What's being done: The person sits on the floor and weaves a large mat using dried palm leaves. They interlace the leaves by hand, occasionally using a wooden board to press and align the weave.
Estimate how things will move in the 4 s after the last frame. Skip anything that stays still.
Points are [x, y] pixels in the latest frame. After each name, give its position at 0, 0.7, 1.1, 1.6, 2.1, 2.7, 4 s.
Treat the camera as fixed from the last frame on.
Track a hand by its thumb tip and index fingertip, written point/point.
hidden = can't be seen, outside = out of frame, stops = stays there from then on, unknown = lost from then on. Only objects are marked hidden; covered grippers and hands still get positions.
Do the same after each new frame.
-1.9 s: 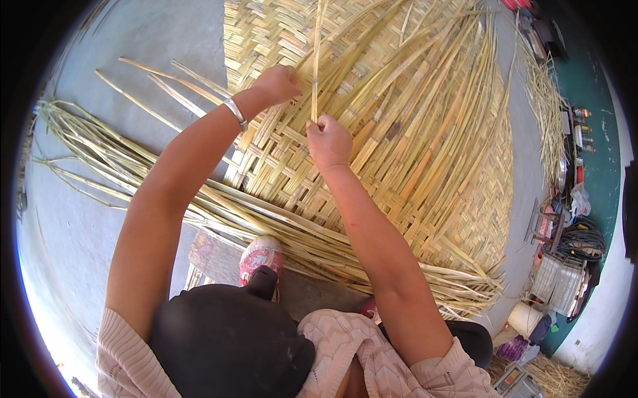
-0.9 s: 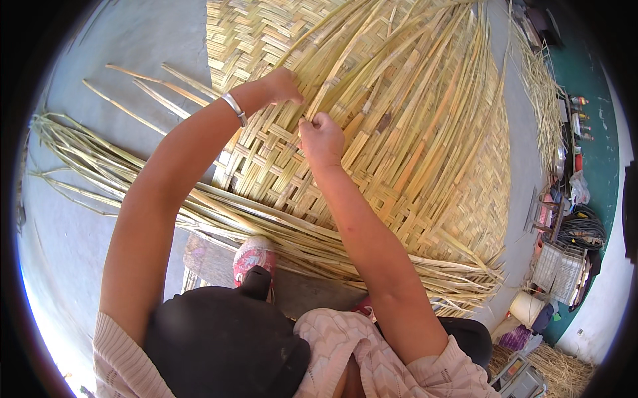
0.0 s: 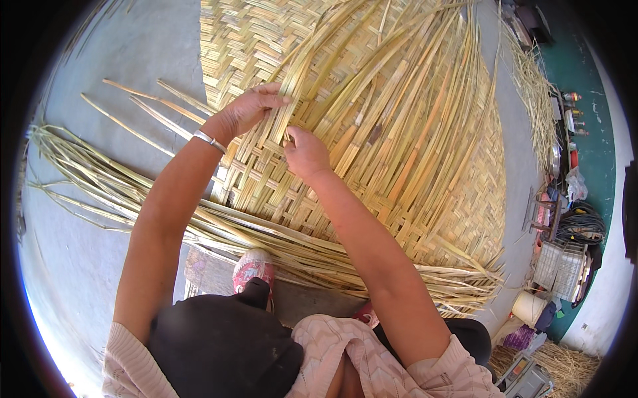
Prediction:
pale dried palm leaf strip: hidden [273, 55] [217, 84] [210, 98] [227, 111] stops
small bunch of dried palm strips: [304, 72] [308, 68] [303, 81] [308, 95] stops
left hand: [288, 98]/[294, 93] [275, 68]/[283, 86] [244, 100]/[243, 102] [240, 108]/[232, 119] [282, 162]/[272, 153] [281, 160]/[272, 152] [278, 171]/[280, 149]
right hand: [289, 145]/[289, 133] [286, 143]/[288, 132] [287, 141]/[291, 134] [297, 173]/[291, 157] [298, 167]/[295, 151] [286, 166]/[288, 148] [309, 163]/[306, 145]

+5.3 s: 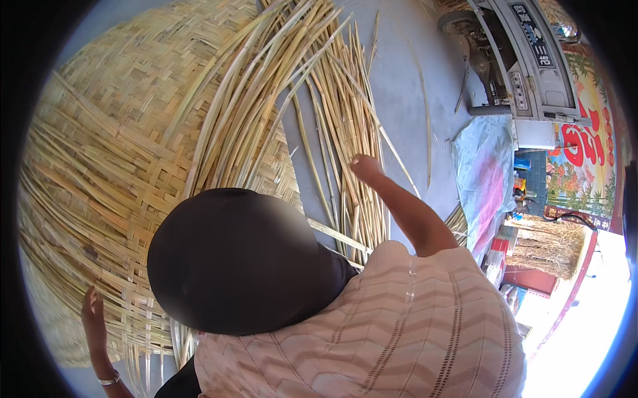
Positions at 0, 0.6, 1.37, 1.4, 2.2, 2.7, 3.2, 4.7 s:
left hand: [97, 296]/[92, 285] [147, 287]/[142, 272] [129, 287]/[123, 274] [129, 287]/[123, 275] [126, 286]/[122, 275] [126, 288]/[122, 278] [127, 291]/[121, 280] [126, 294]/[122, 286]
right hand: [351, 164]/[353, 165] [327, 170]/[330, 170] [312, 174]/[316, 175] [312, 173]/[314, 175] [336, 162]/[344, 161] [341, 166]/[345, 166] [343, 155]/[345, 154] [353, 146]/[350, 149]

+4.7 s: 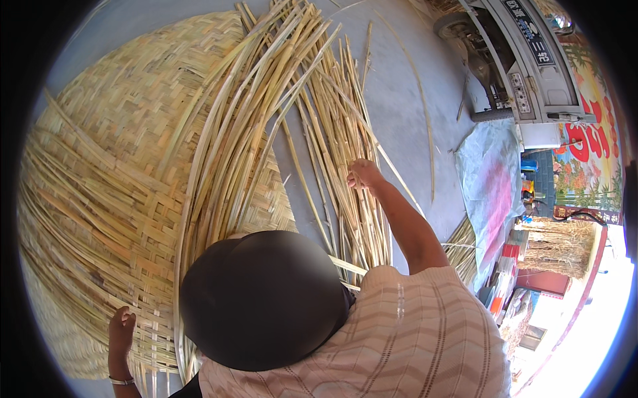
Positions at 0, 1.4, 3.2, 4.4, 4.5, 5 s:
long dried palm leaf strip: [353, 171] [396, 59] [85, 259] [143, 210] [143, 212] [150, 202]
left hand: [132, 317]/[128, 309] [143, 290]/[138, 273] unknown
right hand: [351, 167]/[347, 170] [430, 10]/[392, 12] [155, 112]/[156, 115] [144, 183]/[145, 186] [145, 185]/[148, 188] [157, 156]/[159, 157]

